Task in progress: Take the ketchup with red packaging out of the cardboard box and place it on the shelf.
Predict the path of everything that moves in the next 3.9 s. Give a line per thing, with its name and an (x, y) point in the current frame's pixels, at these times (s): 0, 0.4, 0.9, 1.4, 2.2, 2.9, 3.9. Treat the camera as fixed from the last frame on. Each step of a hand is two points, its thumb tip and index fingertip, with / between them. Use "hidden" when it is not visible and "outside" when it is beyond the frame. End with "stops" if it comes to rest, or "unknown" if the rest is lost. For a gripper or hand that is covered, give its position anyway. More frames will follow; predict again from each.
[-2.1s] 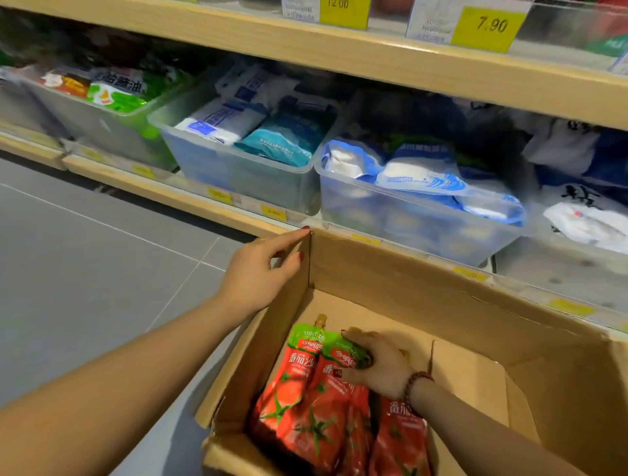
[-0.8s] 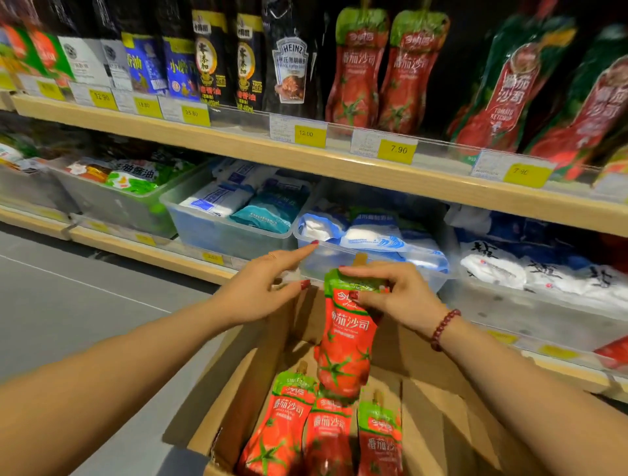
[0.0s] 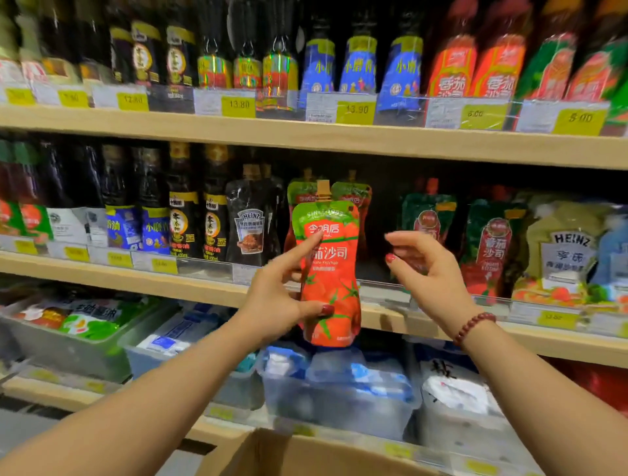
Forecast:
red ketchup pouch with green top: (329, 270) (340, 219) (343, 231) (344, 231) (349, 229) stops
left hand: (331, 310)/(324, 233) (340, 250)/(336, 187) (339, 260)/(342, 202) (338, 263)/(342, 199) (343, 259)/(342, 210) (273, 424)/(276, 402) outside/(246, 443)
right hand: (387, 259)/(382, 240) (396, 287)/(394, 291) (396, 288)/(395, 292) (396, 288)/(394, 290) (396, 288)/(394, 290) (321, 435)/(317, 417) outside

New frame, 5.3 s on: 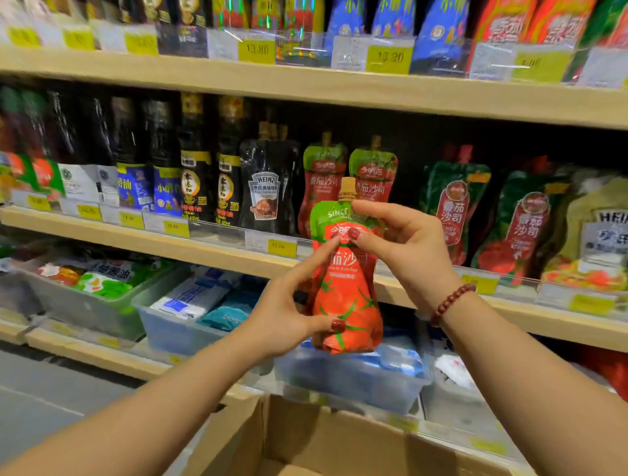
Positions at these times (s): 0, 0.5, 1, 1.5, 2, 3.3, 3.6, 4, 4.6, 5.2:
red ketchup pouch with green top: (345, 275) (329, 183) (321, 200) (320, 199) (319, 197) (314, 197) stops
red ketchup pouch with green top: hidden hidden hidden hidden hidden outside outside outside (367, 299) (381, 209)
left hand: (341, 320)/(340, 238) (328, 222)/(320, 149) (317, 230)/(317, 182) (315, 233)/(312, 172) (312, 231)/(313, 178) (248, 440)/(262, 414) (250, 442)/(263, 416) (292, 438)/(307, 398) (367, 347)/(359, 270) (374, 252)/(373, 177)
right hand: (351, 234)/(354, 200) (403, 262)/(398, 264) (405, 266)/(401, 267) (406, 267)/(402, 269) (405, 266)/(402, 270) outside outside outside (361, 250)/(354, 237) (425, 259)/(425, 268)

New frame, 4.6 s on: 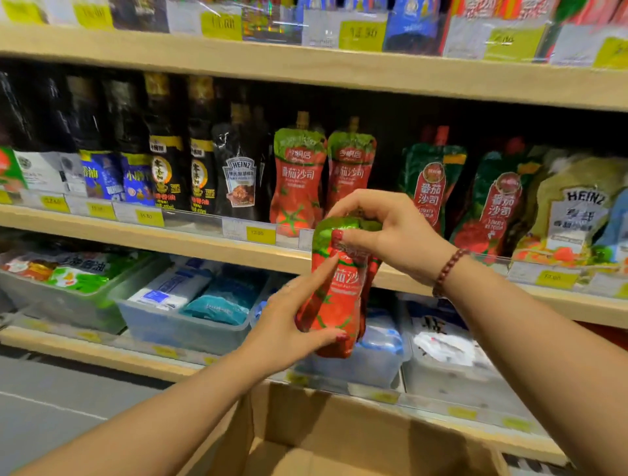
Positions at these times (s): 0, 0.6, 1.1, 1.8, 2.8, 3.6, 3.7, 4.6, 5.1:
red ketchup pouch with green top: (339, 285) (350, 198) (360, 166) (357, 191) (357, 187) (357, 187) (359, 188) (355, 183) (355, 183)
left hand: (344, 330)/(335, 255) (350, 236)/(347, 160) (370, 195)/(360, 132) (354, 226)/(350, 163) (341, 219)/(342, 193) (342, 220)/(355, 153) (341, 219)/(357, 153) (240, 411)/(247, 375) (236, 416)/(242, 380)
right hand: (336, 235)/(328, 222) (402, 241)/(403, 249) (402, 246)/(409, 257) (403, 244)/(411, 259) (404, 245)/(412, 260) (404, 245)/(414, 259) (404, 245)/(413, 259) (324, 445)/(317, 425) outside

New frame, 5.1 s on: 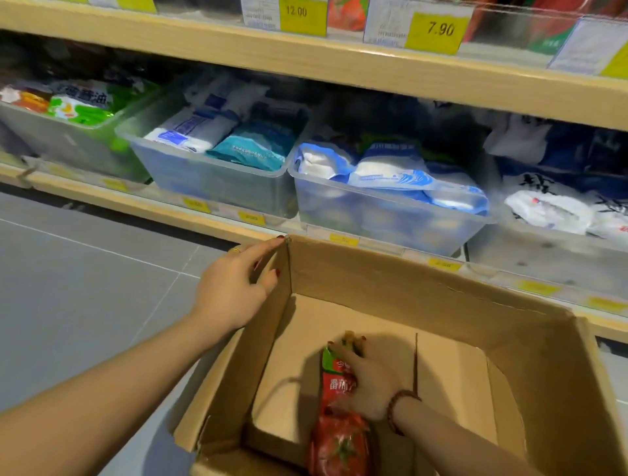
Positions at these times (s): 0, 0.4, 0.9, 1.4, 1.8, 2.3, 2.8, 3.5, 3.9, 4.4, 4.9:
red ketchup pouch with green top: (341, 412) (346, 420) (394, 239) outside outside outside outside outside outside outside outside
left hand: (276, 267)/(281, 231) (276, 265)/(278, 231) (343, 266)/(359, 177) (431, 96)/outside outside outside outside outside outside outside outside
right hand: (327, 405)/(330, 337) (340, 382)/(327, 341) (394, 207)/(397, 143) outside (557, 21)/(544, 19) (561, 12)/(548, 26) (556, 17)/(550, 24) (551, 18)/(545, 30) (552, 18)/(546, 31) (553, 22)/(546, 30) (546, 31)/(544, 30)

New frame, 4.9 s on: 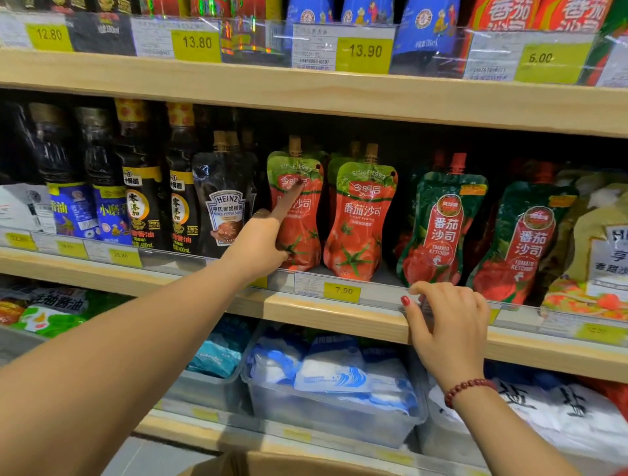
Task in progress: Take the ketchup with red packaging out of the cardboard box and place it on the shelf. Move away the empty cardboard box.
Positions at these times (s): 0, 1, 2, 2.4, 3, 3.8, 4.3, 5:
red ketchup pouch with green top: (295, 212) (294, 229) (294, 229) (294, 229) hidden hidden hidden hidden
open brown cardboard box: (285, 466) outside outside outside hidden hidden hidden hidden
left hand: (287, 253)/(284, 220) outside/(192, 432) outside outside/(309, 419) unknown
right hand: (408, 298)/(409, 293) outside outside unknown

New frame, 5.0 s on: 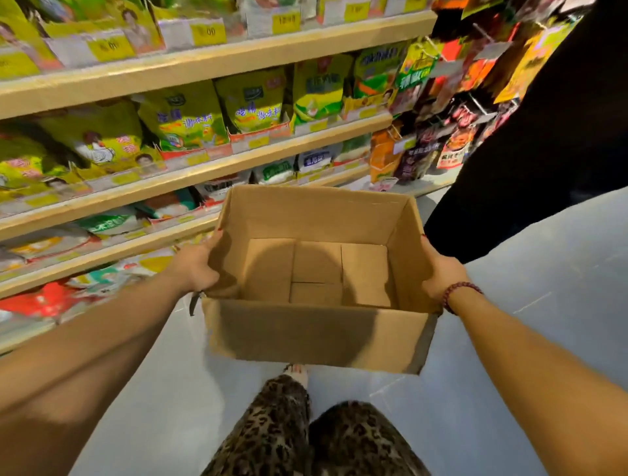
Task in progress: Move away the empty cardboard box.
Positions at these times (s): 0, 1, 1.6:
open brown cardboard box: (319, 277) (341, 276) (335, 278)
left hand: (214, 273)/(219, 226) (290, 312)/(278, 284) (286, 317)/(279, 291)
right hand: (415, 269)/(417, 235) (395, 266)/(384, 243) (381, 276)/(376, 255)

